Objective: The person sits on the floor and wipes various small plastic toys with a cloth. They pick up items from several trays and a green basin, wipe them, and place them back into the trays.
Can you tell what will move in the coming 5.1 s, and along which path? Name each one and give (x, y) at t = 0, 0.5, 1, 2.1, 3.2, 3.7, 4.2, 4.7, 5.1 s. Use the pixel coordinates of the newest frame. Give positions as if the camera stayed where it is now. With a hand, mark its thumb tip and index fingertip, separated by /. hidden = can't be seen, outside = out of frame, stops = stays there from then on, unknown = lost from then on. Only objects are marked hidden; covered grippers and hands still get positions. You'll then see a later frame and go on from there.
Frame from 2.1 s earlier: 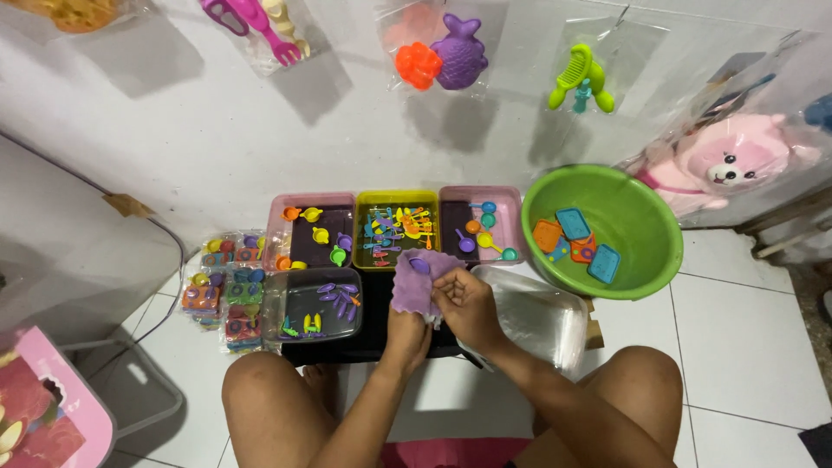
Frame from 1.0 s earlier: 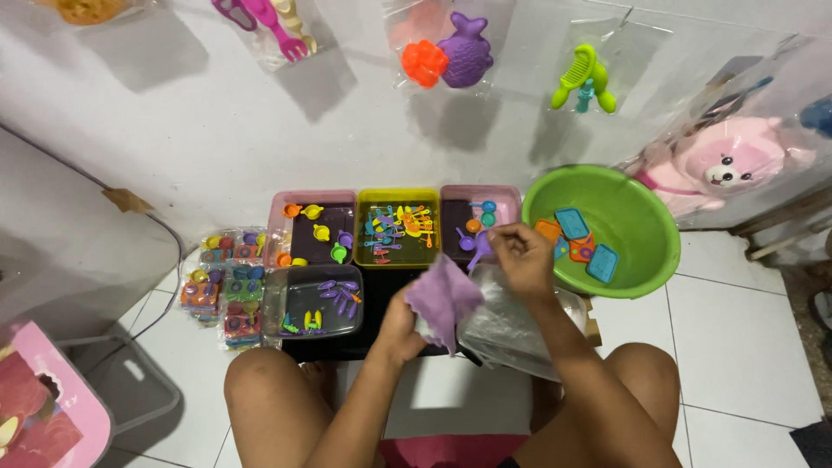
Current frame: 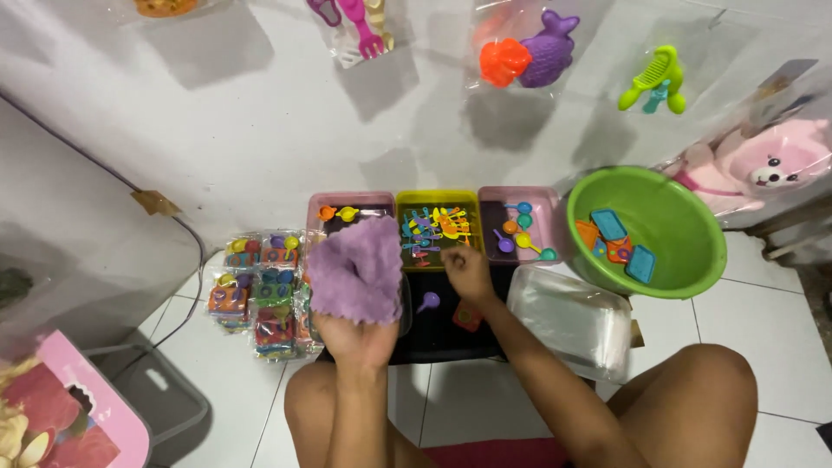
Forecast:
purple and white cloth: (356, 270) (344, 276) (343, 280) (385, 262) (502, 290) (522, 309) (518, 315) (519, 315) (516, 307)
yellow toy utensil set: (449, 222) (449, 222) (442, 226) (449, 209) (519, 285) (517, 316) (529, 313) (527, 311) (525, 301)
left hand: (350, 278)/(372, 261) (350, 277)/(370, 263) (356, 281)/(377, 268) (403, 255)/(419, 245) (510, 274)/(516, 267) (518, 293)/(514, 289) (524, 296)/(517, 295) (521, 296)/(522, 293) (513, 287)/(516, 295)
right hand: (446, 257)/(443, 255) (447, 246)/(453, 238) (448, 245)/(450, 243) (456, 218)/(456, 194) (551, 274)/(552, 270) (537, 291)/(537, 291) (540, 291)/(542, 294) (537, 290)/(541, 296) (545, 283)/(546, 288)

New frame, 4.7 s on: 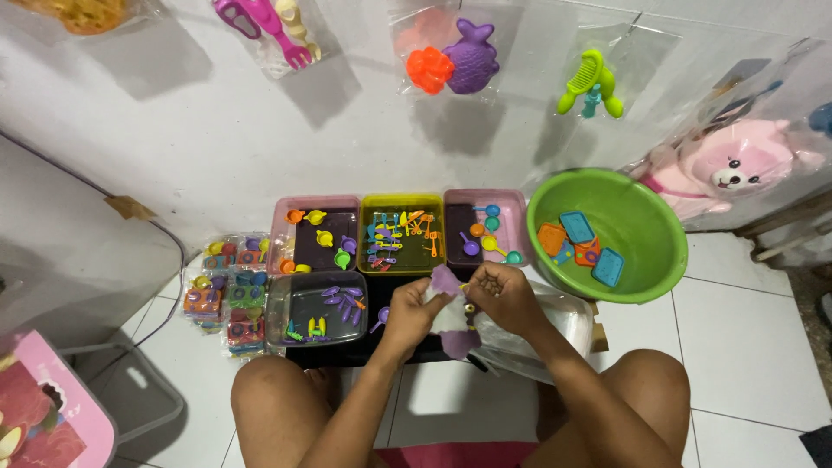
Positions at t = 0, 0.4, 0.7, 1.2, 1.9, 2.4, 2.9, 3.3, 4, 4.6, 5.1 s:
purple and white cloth: (451, 313) (446, 306) (449, 309) (451, 302) (444, 305) (436, 299) (445, 301) (432, 289) (442, 299) (438, 294) (446, 321)
yellow toy utensil set: (469, 309) (469, 299) (467, 305) (468, 296) (463, 299) (457, 294) (460, 285) (460, 277) (461, 285) (459, 274) (460, 295)
left hand: (452, 295)/(455, 292) (444, 286)/(447, 294) (450, 283)/(448, 294) (442, 289)/(451, 288) (454, 295)/(451, 282) (456, 287)/(445, 284) (448, 289)/(447, 287) (444, 284)/(438, 278) (457, 290)/(447, 284) (447, 284)/(437, 281) (451, 309)/(456, 302)
right hand: (469, 289)/(472, 294) (478, 282)/(479, 286) (470, 286)/(472, 291) (474, 282)/(476, 283) (475, 279)/(475, 282) (463, 290)/(466, 278) (473, 284)/(476, 276) (475, 278)/(480, 273) (469, 285)/(471, 278) (476, 276)/(481, 271) (476, 293)/(479, 288)

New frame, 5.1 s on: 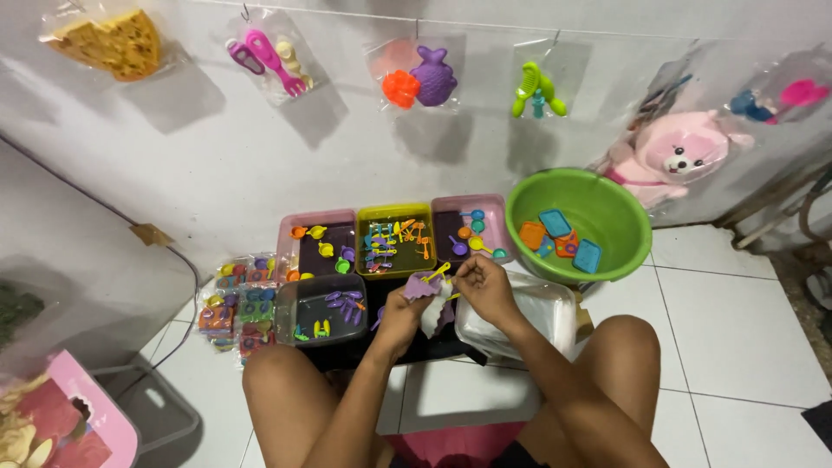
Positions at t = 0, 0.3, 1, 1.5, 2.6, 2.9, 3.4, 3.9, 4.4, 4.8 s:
purple and white cloth: (430, 300) (423, 325) (429, 376) (427, 376) (429, 378) (431, 374) (422, 354) (430, 356) (425, 367) (420, 353)
yellow toy utensil set: (443, 282) (442, 307) (445, 355) (444, 359) (436, 362) (442, 355) (438, 352) (446, 347) stops
left hand: (433, 289)/(437, 283) (437, 316)/(428, 309) (435, 360)/(433, 359) (440, 361)/(428, 362) (407, 349)/(423, 344) (389, 351)/(417, 341) (395, 353)/(423, 340) (418, 366)/(426, 360) (445, 365)/(432, 367) (429, 360)/(423, 353)
right hand: (456, 279)/(458, 275) (454, 313)/(456, 307) (456, 361)/(463, 356) (454, 364)/(459, 358) (448, 370)/(446, 360) (451, 365)/(448, 357) (454, 365)/(450, 357) (462, 356)/(460, 349) (456, 358)/(458, 352) (444, 367)/(454, 352)

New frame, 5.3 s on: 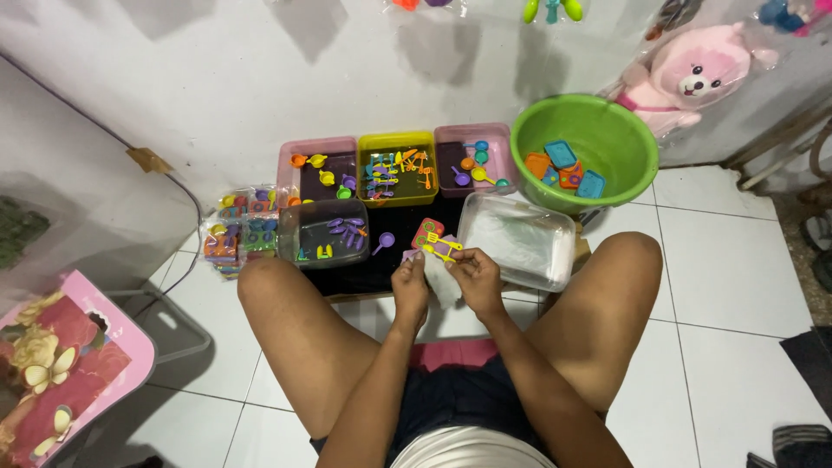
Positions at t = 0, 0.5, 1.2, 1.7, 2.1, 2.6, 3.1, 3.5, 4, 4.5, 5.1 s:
purple and white cloth: (432, 272) (424, 263) (416, 257) (412, 257) (426, 269) (445, 275) (446, 277) (443, 272) (439, 277) (435, 274) (445, 275)
yellow toy utensil set: (442, 247) (444, 249) (451, 249) (460, 243) (435, 254) (457, 271) (459, 274) (458, 278) (455, 279) (452, 278) (457, 269)
left hand: (419, 254)/(423, 268) (422, 262)/(425, 270) (411, 254)/(417, 268) (403, 249)/(405, 247) (423, 260)/(426, 271) (422, 251)/(437, 253) (420, 253)/(436, 255) (435, 265)/(436, 249) (440, 263)/(438, 268) (443, 264)/(431, 261) (438, 261)/(440, 253)
right hand: (446, 265)/(453, 256) (450, 263)/(454, 256) (463, 256)/(467, 251) (468, 256)/(471, 249) (442, 271)/(439, 262) (465, 255)/(468, 249) (464, 254)/(470, 250) (464, 255)/(469, 252) (459, 260)/(460, 256) (459, 260)/(462, 256) (462, 254)/(464, 253)

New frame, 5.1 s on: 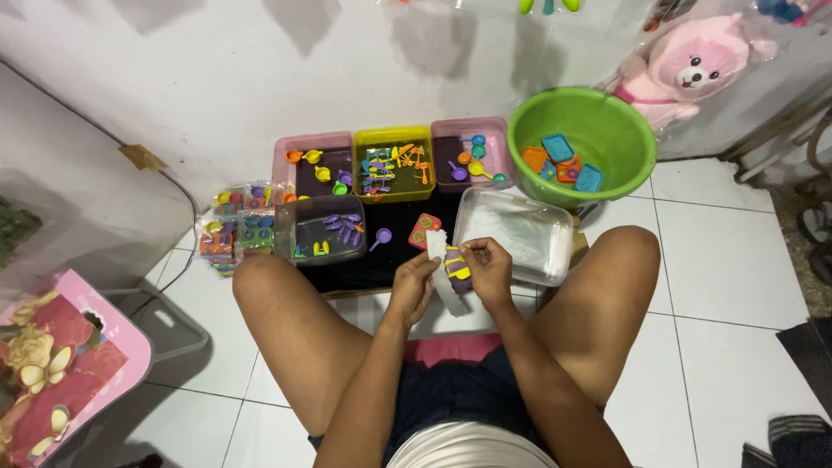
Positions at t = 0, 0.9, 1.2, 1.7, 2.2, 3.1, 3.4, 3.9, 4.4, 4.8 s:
purple and white cloth: (445, 269) (435, 270) (437, 267) (440, 266) (438, 262) (434, 260) (435, 265) (438, 263) (386, 225) (314, 175)
yellow toy utensil set: (456, 263) (453, 257) (455, 256) (458, 253) (454, 250) (450, 260) (449, 261) (447, 261) (483, 233) (416, 229)
left hand: (438, 255)/(440, 247) (444, 261)/(439, 265) (444, 260)/(436, 264) (438, 255)/(438, 252) (443, 261)/(444, 259) (440, 262)/(436, 262) (431, 253)/(436, 271) (424, 251)/(433, 254) (360, 222)/(362, 207) (284, 173)/(279, 159)
right hand: (461, 248)/(464, 247) (453, 253)/(458, 245) (452, 251)/(457, 245) (456, 252)/(462, 247) (456, 253)/(463, 247) (449, 259)/(454, 251) (451, 256)/(455, 254) (453, 254)/(455, 255) (492, 219)/(489, 223) (421, 219)/(422, 216)

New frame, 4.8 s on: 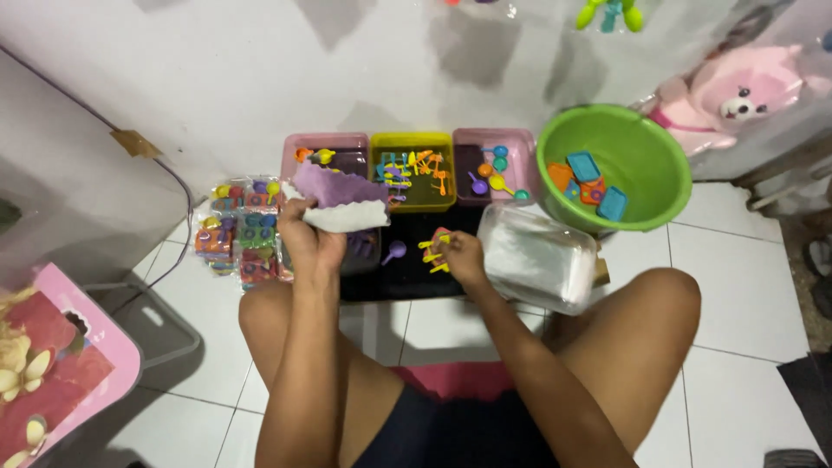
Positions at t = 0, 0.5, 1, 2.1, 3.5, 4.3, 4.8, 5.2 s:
purple and white cloth: (338, 199) (270, 194) (251, 182) (246, 157) (421, 236) (459, 289) (462, 281) (445, 284)
yellow toy utensil set: (435, 254) (399, 256) stops
green toy cup: (349, 194) (349, 194) (349, 194) (349, 194) (429, 234) hidden hidden hidden
left hand: (306, 197)/(300, 179) (253, 215)/(248, 195) (250, 192)/(248, 182) (229, 147)/(238, 154) (390, 226)/(416, 221) (452, 280)/(451, 270) (459, 290)/(451, 270) (440, 274)/(442, 273)
right hand: (441, 242)/(442, 239) (385, 183)/(382, 179) (343, 171)/(343, 171) (347, 185)/(341, 174) (429, 250)/(425, 234) (457, 300)/(458, 293) (465, 292)/(464, 287) (447, 302)/(451, 297)

